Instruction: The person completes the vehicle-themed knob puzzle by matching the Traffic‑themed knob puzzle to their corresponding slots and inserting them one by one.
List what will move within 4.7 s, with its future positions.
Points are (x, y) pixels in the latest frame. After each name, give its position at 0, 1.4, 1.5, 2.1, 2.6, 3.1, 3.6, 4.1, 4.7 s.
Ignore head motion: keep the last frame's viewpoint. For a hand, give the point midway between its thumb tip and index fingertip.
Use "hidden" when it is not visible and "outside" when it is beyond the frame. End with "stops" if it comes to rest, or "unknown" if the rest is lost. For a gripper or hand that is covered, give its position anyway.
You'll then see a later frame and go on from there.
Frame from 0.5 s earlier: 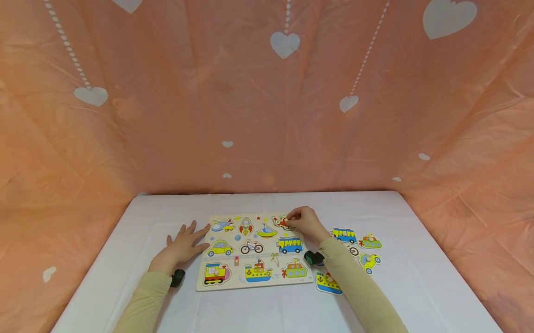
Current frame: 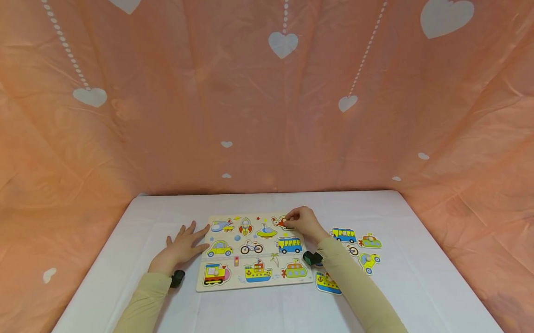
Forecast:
right hand: (281, 222) (281, 222) (281, 223) (282, 223) (292, 219) (308, 217) (326, 218) (337, 223) (344, 230)

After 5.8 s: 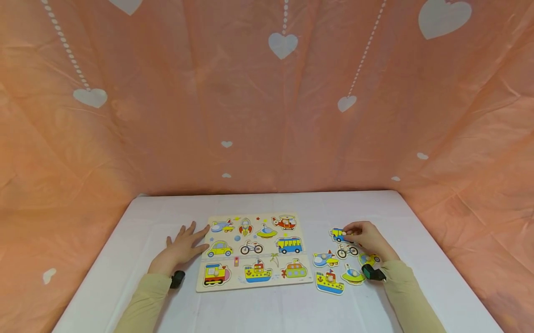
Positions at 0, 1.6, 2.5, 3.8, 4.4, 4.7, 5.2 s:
blue bus puzzle piece: (342, 236) (335, 232) (316, 236) (291, 245) stops
right hand: (340, 235) (333, 231) (314, 234) (289, 242) (286, 244) stops

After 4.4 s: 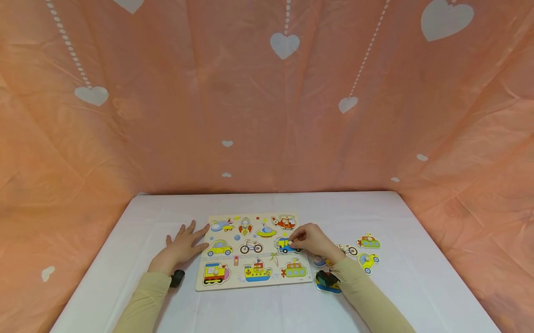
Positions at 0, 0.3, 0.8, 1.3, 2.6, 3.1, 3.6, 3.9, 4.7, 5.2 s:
right hand: (286, 244) (284, 244) (284, 244) (290, 239) (323, 234) (340, 232) (357, 230) (366, 232) (368, 236) (367, 241)

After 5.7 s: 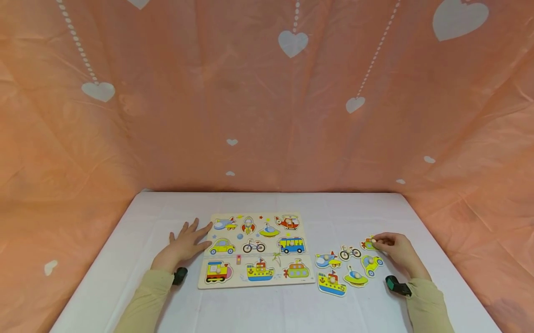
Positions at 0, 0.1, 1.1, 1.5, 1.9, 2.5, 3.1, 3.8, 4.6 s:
green submarine puzzle piece: (372, 244) (372, 244) (357, 242) (345, 245) (336, 249) (313, 262) (298, 269) stops
right hand: (370, 242) (370, 242) (356, 239) (344, 242) (333, 246) (310, 258) (298, 266) (296, 268) (292, 269)

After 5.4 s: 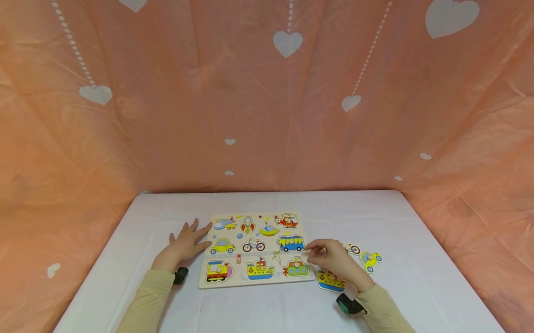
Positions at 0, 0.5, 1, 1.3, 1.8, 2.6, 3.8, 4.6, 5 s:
bicycle puzzle piece: (351, 249) (351, 249) (351, 249) (351, 249) (349, 251) (348, 250) (309, 240) (274, 239) (262, 242)
right hand: (303, 256) (329, 244) (343, 242) (347, 244) (345, 248) (344, 249) (305, 239) (270, 238) (258, 240)

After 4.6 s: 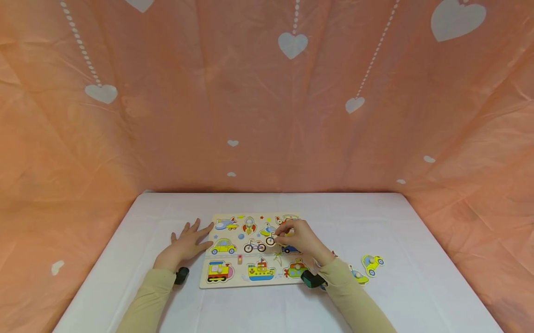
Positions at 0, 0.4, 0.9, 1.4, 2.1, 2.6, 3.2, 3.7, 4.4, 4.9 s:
bicycle puzzle piece: (276, 240) (264, 243) (255, 246) stops
right hand: (272, 239) (260, 241) (251, 245) (250, 246) (248, 245) (248, 245) (251, 245) (261, 242) (286, 238) (307, 240)

